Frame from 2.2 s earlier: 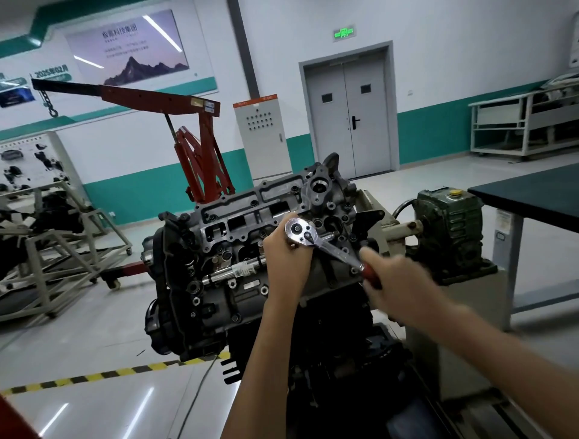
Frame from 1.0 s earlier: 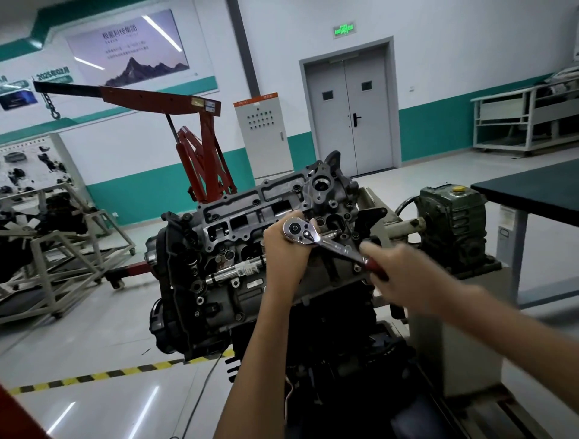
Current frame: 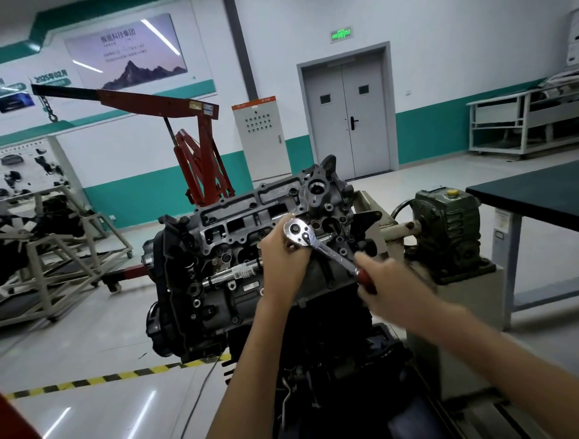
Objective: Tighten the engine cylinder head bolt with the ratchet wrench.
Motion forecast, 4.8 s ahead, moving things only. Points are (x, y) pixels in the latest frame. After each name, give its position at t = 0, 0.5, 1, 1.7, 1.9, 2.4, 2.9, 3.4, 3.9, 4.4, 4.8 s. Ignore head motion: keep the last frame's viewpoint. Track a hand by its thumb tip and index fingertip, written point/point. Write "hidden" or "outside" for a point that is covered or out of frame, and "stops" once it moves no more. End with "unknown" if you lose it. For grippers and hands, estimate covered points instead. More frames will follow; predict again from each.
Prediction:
chrome ratchet wrench with red handle: (332, 254) (334, 242) (309, 274) (308, 276) (334, 244) (309, 274) (328, 265) (333, 239) (317, 269) (310, 271) (334, 235)
left hand: (308, 233)/(302, 242) (307, 226)/(296, 245) (305, 221)/(300, 241) (307, 223)/(299, 241) (307, 235)/(295, 248) (309, 220)/(294, 240) (317, 223)/(304, 238) (308, 225)/(292, 246) (308, 222)/(296, 241) (310, 223)/(303, 236) (308, 232)/(297, 244)
right hand: (358, 284)/(352, 269) (369, 257)/(364, 248) (316, 327)/(314, 312) (319, 323)/(319, 310) (369, 261)/(367, 253) (316, 323)/(315, 306) (337, 308)/(336, 295) (371, 246)/(368, 241) (340, 306)/(335, 290) (314, 326)/(313, 312) (375, 245)/(370, 240)

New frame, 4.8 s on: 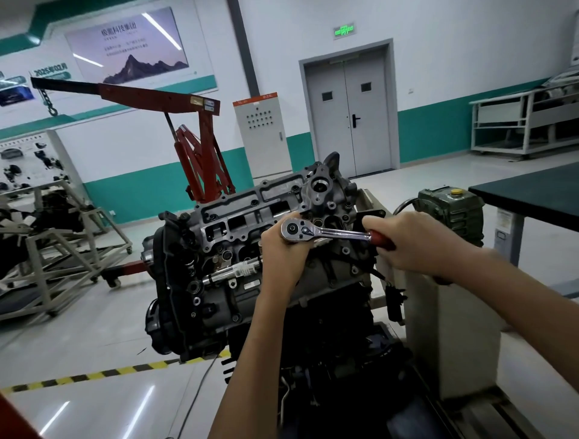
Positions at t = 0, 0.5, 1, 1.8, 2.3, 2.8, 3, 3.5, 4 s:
chrome ratchet wrench with red handle: (337, 234) (318, 267) (317, 270) (308, 276) (335, 250) (334, 241) (333, 252) (335, 246) (315, 270)
right hand: (379, 244)/(375, 239) (339, 308)/(337, 296) (319, 321)/(321, 314) (304, 332)/(304, 318) (360, 283)/(357, 274) (372, 258)/(369, 249) (366, 276)/(364, 267) (371, 264)/(366, 256) (323, 324)/(323, 314)

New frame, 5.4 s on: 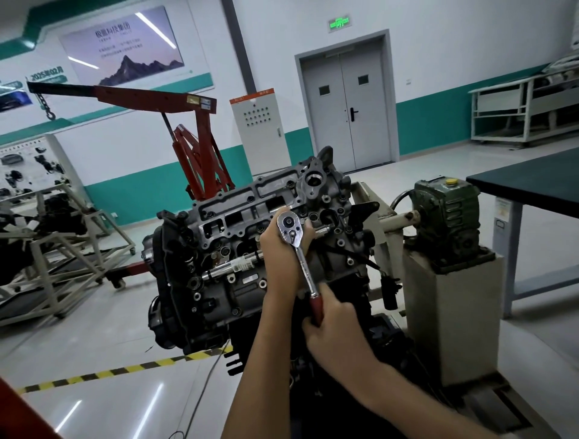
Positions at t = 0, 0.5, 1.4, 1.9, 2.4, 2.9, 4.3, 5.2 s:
chrome ratchet wrench with red handle: (304, 266) (323, 254) (297, 267) (328, 247) (332, 227) (311, 261) (316, 262) (333, 231)
right hand: (306, 320)/(304, 297) (338, 296)/(335, 279) (296, 323)/(296, 303) (350, 281)/(349, 269) (371, 238)/(370, 231) (330, 303)/(329, 291) (334, 303)/(330, 294) (372, 246)/(362, 238)

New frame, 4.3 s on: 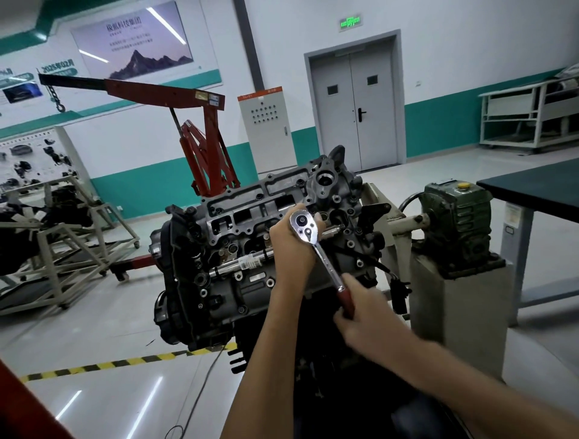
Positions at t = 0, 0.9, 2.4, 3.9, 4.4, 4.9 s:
chrome ratchet wrench with red handle: (327, 262) (344, 232) (343, 231) (340, 236) (337, 248) (313, 265)
right hand: (344, 305)/(340, 296) (383, 248)/(373, 240) (381, 255)/(373, 247) (377, 255)/(374, 248) (369, 279)/(361, 270) (319, 320)/(320, 311)

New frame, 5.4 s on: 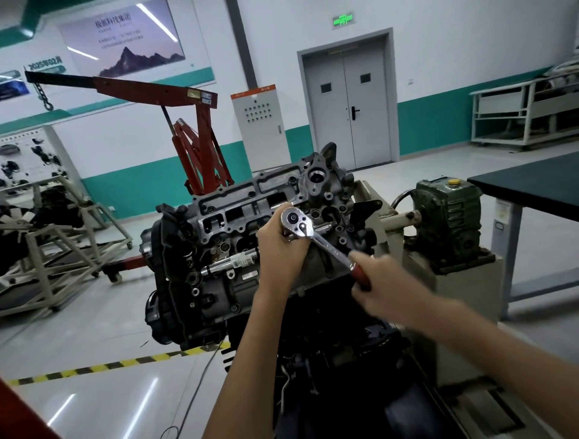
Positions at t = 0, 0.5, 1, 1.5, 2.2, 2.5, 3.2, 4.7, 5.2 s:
chrome ratchet wrench with red handle: (329, 248) (334, 228) (314, 259) (313, 260) (318, 258) (328, 249) (314, 259) stops
left hand: (308, 227)/(302, 229) (305, 226)/(295, 233) (308, 216)/(296, 230) (313, 213)/(303, 225) (309, 220)/(301, 226) (308, 218)/(298, 228) (306, 214)/(296, 228) (310, 219)/(300, 230) (311, 224)/(302, 225)
right hand: (348, 288)/(348, 280) (375, 244)/(368, 236) (332, 302)/(330, 291) (316, 311)/(317, 296) (318, 309)/(317, 297) (352, 287)/(348, 274) (332, 303)/(328, 288) (329, 308)/(327, 291) (318, 314)/(316, 302)

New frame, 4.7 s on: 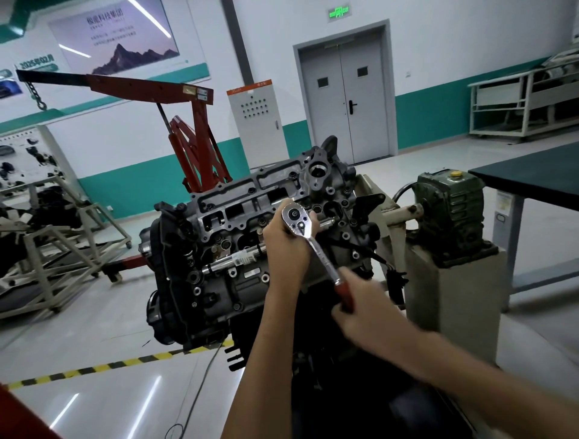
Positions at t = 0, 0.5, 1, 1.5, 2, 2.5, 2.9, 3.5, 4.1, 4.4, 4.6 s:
chrome ratchet wrench with red handle: (321, 255) (321, 257) (336, 223) (322, 255) (316, 255) (338, 223) (311, 257) (320, 256) (334, 240) (313, 259) (340, 227)
right hand: (334, 305)/(331, 287) (322, 311)/(321, 299) (377, 233)/(372, 226) (342, 295)/(338, 280) (323, 313)/(321, 305) (375, 249)/(369, 241) (324, 312)/(320, 302) (321, 313)/(322, 303) (357, 282)/(357, 271) (321, 313)/(318, 303) (379, 249)/(376, 241)

